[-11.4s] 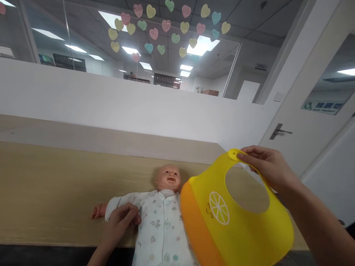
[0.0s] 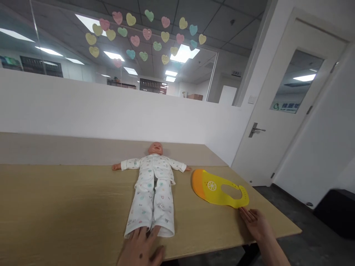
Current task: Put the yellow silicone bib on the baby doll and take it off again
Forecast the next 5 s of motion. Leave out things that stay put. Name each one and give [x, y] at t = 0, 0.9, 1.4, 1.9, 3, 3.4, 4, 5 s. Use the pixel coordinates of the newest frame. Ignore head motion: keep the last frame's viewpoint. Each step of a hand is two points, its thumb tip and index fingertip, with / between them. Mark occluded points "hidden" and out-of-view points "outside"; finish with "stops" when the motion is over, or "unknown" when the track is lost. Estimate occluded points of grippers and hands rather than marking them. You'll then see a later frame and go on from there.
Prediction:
yellow silicone bib with orange pocket: [217, 188] [210, 180] [181, 230] [165, 193] [155, 164] [156, 165] [156, 167] [156, 170]
left hand: [156, 246]/[158, 228] [147, 257]/[156, 240] unknown
right hand: [248, 213]/[250, 209] [219, 178]/[218, 175] [209, 194]/[203, 187] [183, 164]/[176, 163] [164, 148]/[165, 150] [164, 151]/[164, 151] [164, 153]/[163, 153] [158, 151]/[158, 151]

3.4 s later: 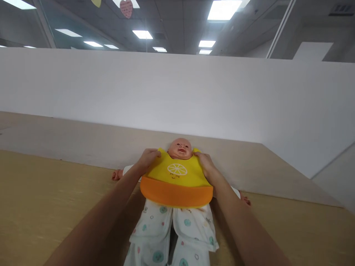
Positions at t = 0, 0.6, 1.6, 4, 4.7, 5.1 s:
yellow silicone bib with orange pocket: [177, 178] [177, 180] [176, 188] [179, 192] stops
left hand: [162, 155]/[161, 156] [165, 154]/[171, 154] [167, 152]/[173, 154] [163, 160]/[160, 142] [166, 157]/[165, 148] [166, 156]/[165, 153]
right hand: [193, 155]/[192, 155] [192, 157]/[190, 157] [182, 156]/[182, 156] unknown

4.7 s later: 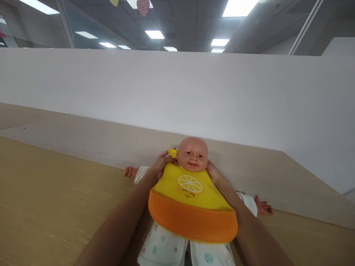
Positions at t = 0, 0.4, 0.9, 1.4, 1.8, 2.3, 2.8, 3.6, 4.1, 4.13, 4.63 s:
left hand: [178, 162]/[176, 151] [178, 160]/[176, 157] [177, 163]/[174, 158] [175, 158]/[172, 159] [177, 157]/[173, 154] [179, 158]/[177, 159] [178, 156]/[174, 160] [174, 155]/[177, 156] [177, 155]/[176, 159] [177, 154]/[176, 159] [178, 159]/[173, 162]

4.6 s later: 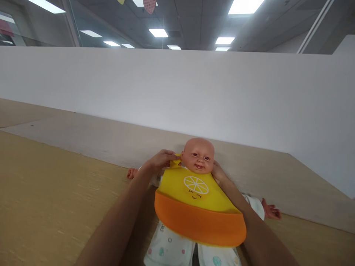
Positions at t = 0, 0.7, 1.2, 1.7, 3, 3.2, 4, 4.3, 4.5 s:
yellow silicone bib with orange pocket: [198, 202] [198, 203] [197, 203] [196, 203] [192, 203] [192, 202] [191, 199] [191, 199] [189, 197]
left hand: [183, 159]/[177, 162] [181, 160]/[172, 164] [178, 160]/[177, 160] [178, 156]/[173, 158] [179, 150]/[178, 157] [179, 152]/[175, 157] [179, 154]/[176, 162] [180, 153]/[179, 162] [177, 159]/[179, 158]
right hand: [201, 160]/[197, 159] [201, 162]/[199, 160] [201, 160]/[201, 158] [201, 158]/[199, 159] [207, 160]/[204, 156] [207, 163]/[202, 158] unknown

